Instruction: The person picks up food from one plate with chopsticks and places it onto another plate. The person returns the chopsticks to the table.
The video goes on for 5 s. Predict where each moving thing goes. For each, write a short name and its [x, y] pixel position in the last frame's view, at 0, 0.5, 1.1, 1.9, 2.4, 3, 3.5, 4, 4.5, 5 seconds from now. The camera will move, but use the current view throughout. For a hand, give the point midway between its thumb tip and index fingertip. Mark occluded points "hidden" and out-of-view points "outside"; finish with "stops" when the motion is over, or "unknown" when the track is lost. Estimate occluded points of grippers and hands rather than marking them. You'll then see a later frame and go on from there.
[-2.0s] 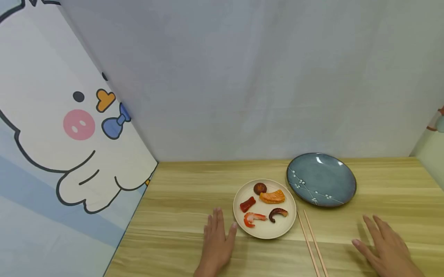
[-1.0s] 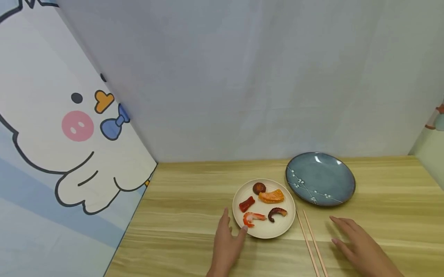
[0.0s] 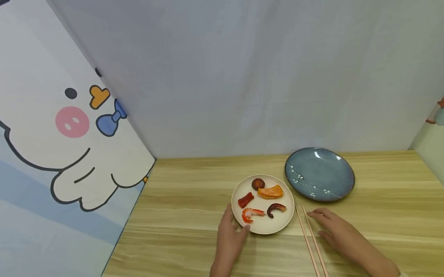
pair of wooden chopsticks: [312, 242] [312, 242] [313, 242] [309, 242] [303, 244] [302, 247] [294, 250] [294, 250] [291, 251] [287, 247]
right hand: [304, 218] [299, 220] [297, 218] [294, 223] [292, 224] [295, 224] [296, 226] [299, 229] stops

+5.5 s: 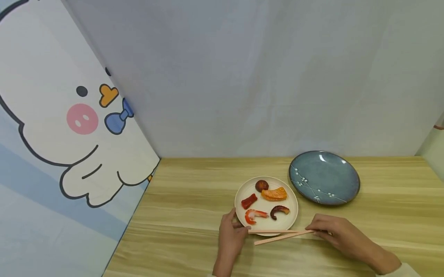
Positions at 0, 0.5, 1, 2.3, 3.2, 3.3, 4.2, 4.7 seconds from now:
pair of wooden chopsticks: [288, 234] [290, 223] [293, 219] [302, 210] [312, 209] [313, 210] [321, 213] [332, 222]

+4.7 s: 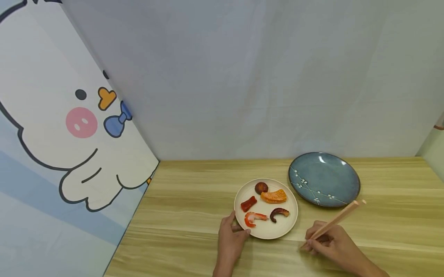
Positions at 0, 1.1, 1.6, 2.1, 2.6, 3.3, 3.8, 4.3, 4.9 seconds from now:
pair of wooden chopsticks: [332, 224] [347, 237] [346, 239] [348, 245] [347, 245] [340, 239] [329, 232] [319, 226] [313, 223]
right hand: [298, 234] [302, 229] [304, 235] [306, 231] [302, 229] [300, 223] [293, 217] [285, 213] [279, 211]

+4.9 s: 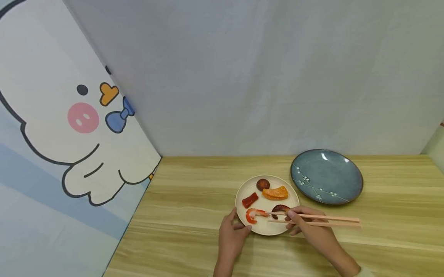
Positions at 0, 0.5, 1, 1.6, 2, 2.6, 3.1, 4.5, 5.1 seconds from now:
pair of wooden chopsticks: [314, 220] [308, 216] [309, 214] [300, 212] [295, 211] [293, 209] [292, 205] [304, 206] [310, 205]
orange and white shrimp: [255, 214] [255, 214] [255, 214] [255, 214] [255, 214] [255, 214] [255, 211] [258, 208] [263, 205]
right hand: [280, 208] [276, 204] [275, 203] [269, 202] [266, 201] [264, 200] [264, 197] [276, 195] [281, 193]

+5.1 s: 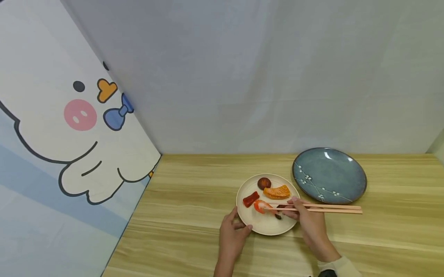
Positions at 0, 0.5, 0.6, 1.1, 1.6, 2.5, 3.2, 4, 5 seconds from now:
pair of wooden chopsticks: [313, 208] [318, 208] [320, 208] [326, 208] [330, 208] [337, 208] [344, 208] [351, 207] [364, 206]
orange and white shrimp: [264, 206] [268, 205] [270, 204] [274, 202] [277, 202] [283, 199] [290, 197] [296, 195] [307, 189]
right hand: [282, 194] [289, 193] [290, 193] [296, 192] [299, 192] [306, 191] [312, 190] [319, 189] [332, 187]

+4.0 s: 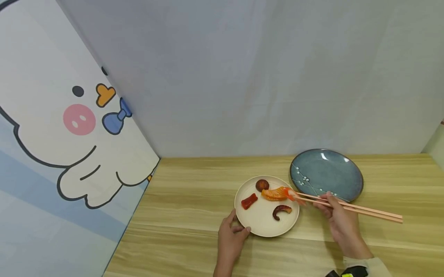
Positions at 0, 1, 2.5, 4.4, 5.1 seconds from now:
pair of wooden chopsticks: [348, 207] [361, 206] [377, 201] [387, 194] [389, 191]
orange and white shrimp: [293, 195] [305, 190] [318, 183] [331, 176] [335, 173]
right hand: [316, 190] [329, 187] [343, 182] [355, 175] [359, 172]

